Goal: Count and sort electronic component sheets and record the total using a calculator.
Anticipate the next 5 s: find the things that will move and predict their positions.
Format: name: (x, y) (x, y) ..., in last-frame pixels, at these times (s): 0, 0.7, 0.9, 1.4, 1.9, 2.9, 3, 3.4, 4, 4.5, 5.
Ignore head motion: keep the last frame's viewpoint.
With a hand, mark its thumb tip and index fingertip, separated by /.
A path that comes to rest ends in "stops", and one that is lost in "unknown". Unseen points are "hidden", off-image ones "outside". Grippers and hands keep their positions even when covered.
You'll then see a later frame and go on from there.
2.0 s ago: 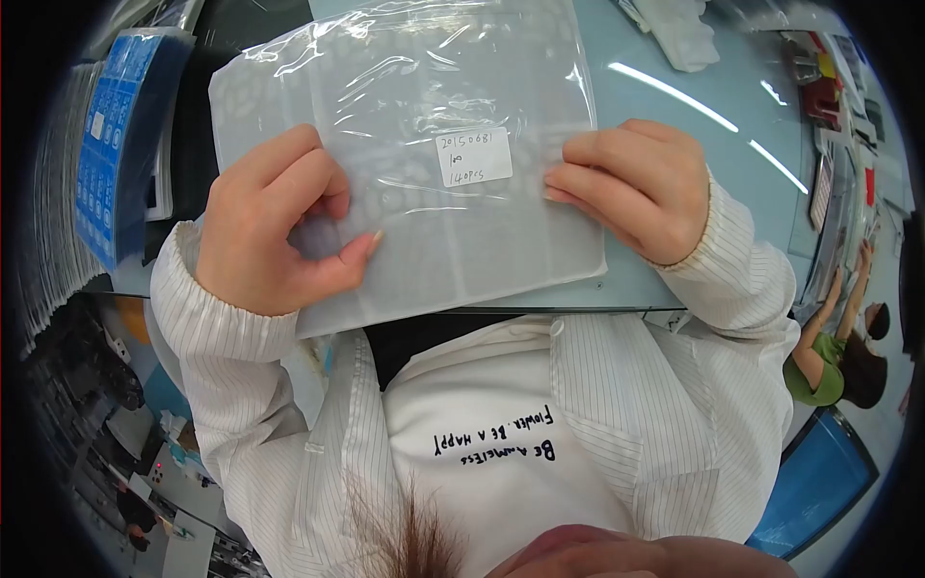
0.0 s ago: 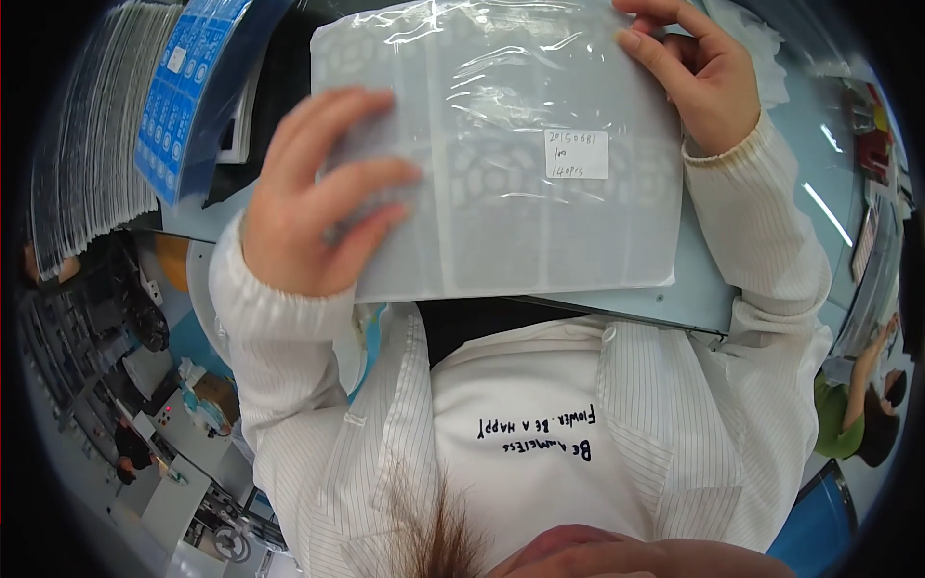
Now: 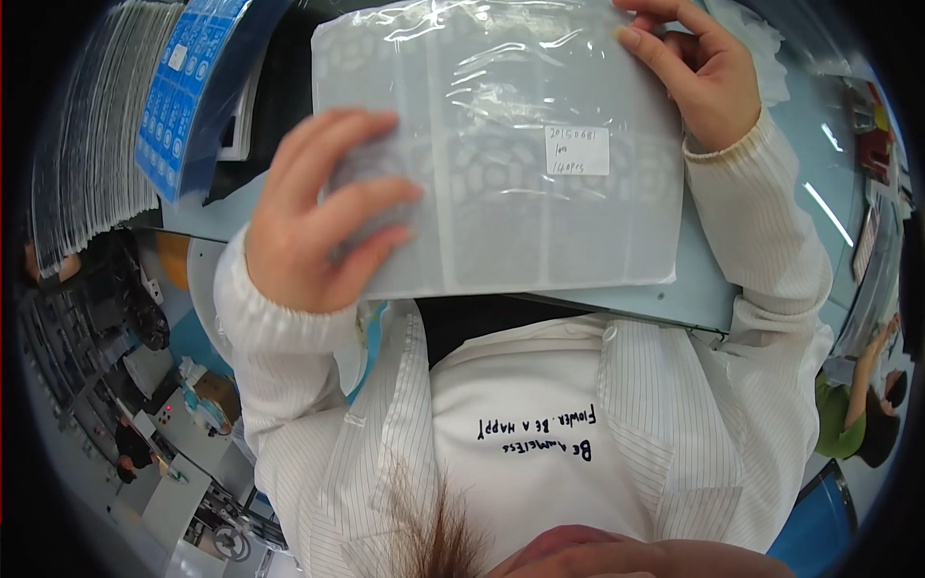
clear plastic film with white label: (499, 142) (496, 146) (488, 146) (497, 151) (519, 143) (496, 112) (488, 106) (461, 98) (137, 160) (165, 242) (186, 218)
left hand: (377, 211)/(399, 180) (376, 267)/(398, 234) (373, 252)/(393, 226) (389, 250)/(400, 231) (429, 239)/(451, 207) (310, 188)/(301, 172) (307, 178)/(307, 164) (407, 202)/(386, 136) (144, 238)/(152, 222) (173, 296)/(178, 280) (148, 309)/(143, 284)
right hand: (626, 38)/(621, 11) (640, 54)/(638, 17) (637, 52)/(636, 14) (628, 51)/(628, 19) (684, 149)/(685, 105) (665, 150)/(643, 113) (666, 148)/(639, 112) (582, 118)/(545, 67) (582, 126)/(565, 64) (618, 101)/(586, 28) (647, 107)/(631, 37)

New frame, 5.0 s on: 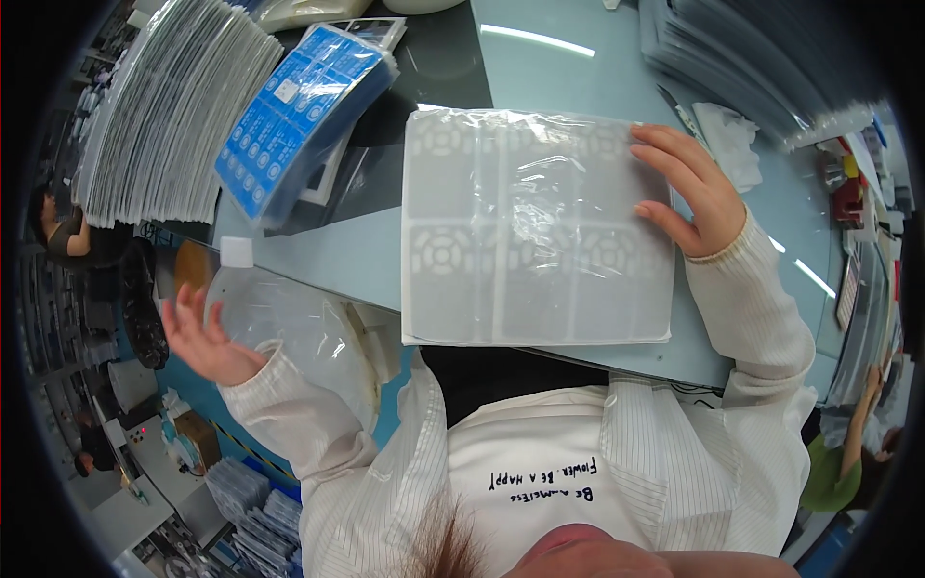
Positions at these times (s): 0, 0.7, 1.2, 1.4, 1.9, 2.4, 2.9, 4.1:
clear plastic film sheet: (535, 227) (535, 227) (543, 220) (544, 221) (562, 202) (727, 267) (733, 254) (775, 286)
left hand: (180, 312)/(177, 289) (486, 206)/(485, 155) (510, 183)/(509, 145) (505, 180)/(507, 150) (517, 148)/(525, 119) (497, 225)/(531, 167) (466, 326)/(481, 232) (506, 336)/(517, 259)
right hand: (647, 202)/(636, 147) (562, 186)/(546, 145) (561, 190)/(552, 132) (558, 190)/(549, 134) (575, 209)/(562, 195) (737, 260)/(741, 257) (821, 242)/(787, 219) (794, 337)/(804, 309)

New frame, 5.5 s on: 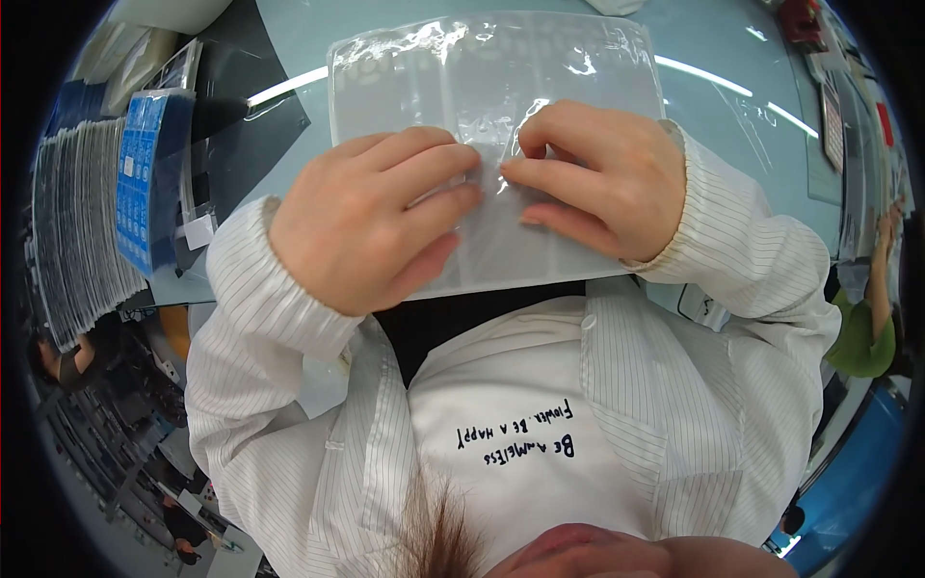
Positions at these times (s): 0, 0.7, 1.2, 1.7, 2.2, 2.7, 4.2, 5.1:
clear plastic film sheet: (494, 147) (493, 147) (497, 147) (494, 147) (489, 149) (499, 107) hidden hidden
clear plastic film sheet: hidden hidden hidden hidden hidden hidden (502, 160) (506, 319)
left hand: (435, 218)/(460, 192) (458, 209)/(464, 196) (472, 221)/(470, 210) (459, 206)/(453, 207) (456, 229)/(451, 222) (424, 27)/(433, 18) (503, 70)/(502, 26) (521, 436)/(531, 424)
right hand: (541, 209)/(518, 166) (543, 202)/(521, 173) (549, 207)/(532, 178) (651, 220)/(643, 177) (628, 214)/(616, 185) (597, 248)/(568, 234) (635, 111)/(619, 58) (629, 81)/(608, 40)

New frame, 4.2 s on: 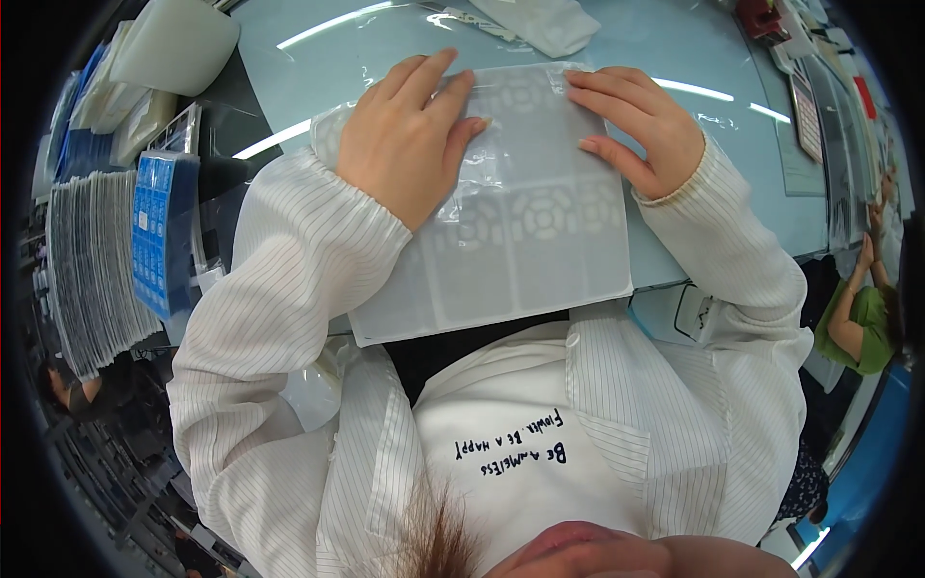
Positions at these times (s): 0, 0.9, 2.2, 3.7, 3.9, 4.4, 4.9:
clear plastic film sheet: (484, 195) (491, 350) (430, 60) stops
translucent white cover sheet: (484, 199) (484, 199) (499, 180) (692, 67) (697, 73) (740, 80) (740, 80)
left hand: (470, 118)/(465, 76) (514, 447)/(523, 435) (304, 283)/(297, 239) (277, 224)/(267, 187) (275, 204)/(263, 170) (289, 190)/(282, 161) (300, 225)/(292, 192)
right hand: (596, 137)/(574, 90) (589, 109)/(564, 74) (612, 143)/(608, 46) (765, 92)/(772, 94) (782, 100)/(800, 102) (733, 198)/(751, 171) (477, 343)/(420, 400)

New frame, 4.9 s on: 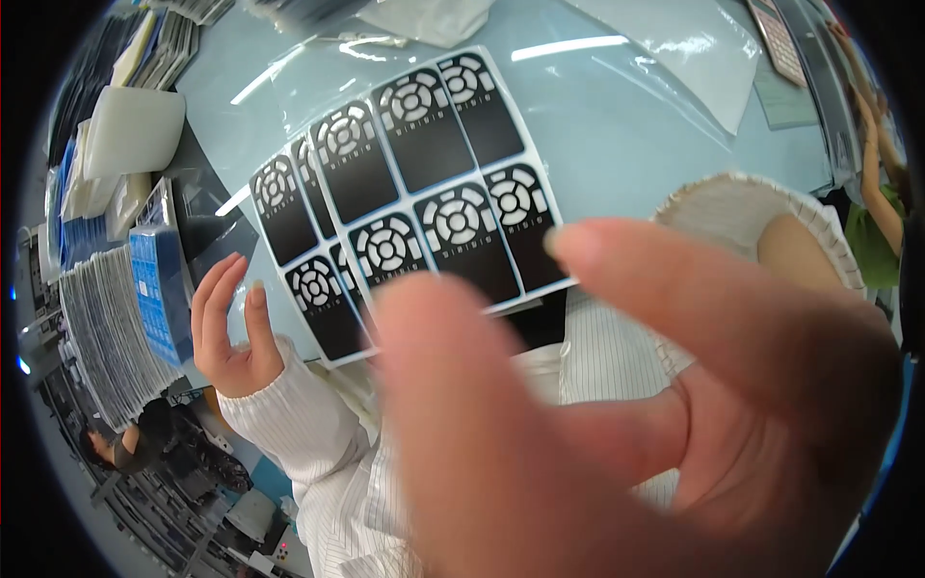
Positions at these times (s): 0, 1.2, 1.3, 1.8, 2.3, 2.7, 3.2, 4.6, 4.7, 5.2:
clear plastic film sheet: (282, 144) (282, 144) (282, 144) (316, 112) (336, 118) (343, 125) stops
pink calculator: (776, 40) (776, 40) (776, 40) (778, 40) (749, 105) (733, 89) stops
left hand: (253, 288)/(238, 264) (226, 228)/(223, 206) (224, 215)/(224, 198) (213, 209)/(217, 200) (203, 209)/(206, 200) stops
right hand: (345, 393)/(265, 445) (506, 180)/(447, 149) (676, 22)/outside (763, 60)/(807, 68) (736, 145)/(794, 132) (760, 160)/(793, 149) (775, 194)/(762, 172) (796, 173)/(783, 152) (794, 180)/(782, 157) (757, 157)/(757, 135)

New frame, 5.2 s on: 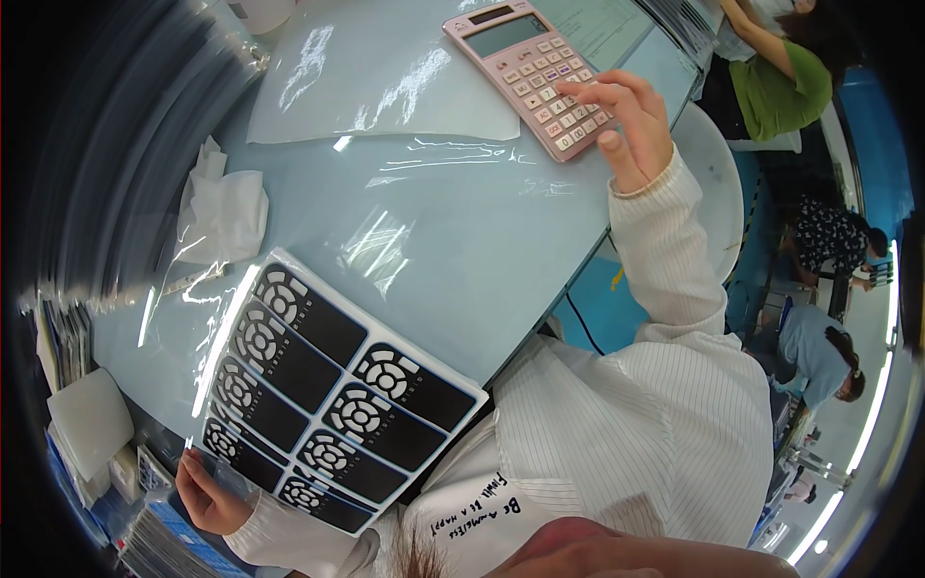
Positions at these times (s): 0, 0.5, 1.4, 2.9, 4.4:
clear plastic film sheet: (233, 351) (234, 354) hidden (231, 358) (206, 407)
pink calculator: (533, 79) (533, 79) (533, 79) (533, 79) (565, 70)
right hand: (597, 136)/(589, 98) (642, 160)/(628, 126) (605, 144)/(636, 100) (578, 175)/(594, 94) (579, 119)/(641, 32)

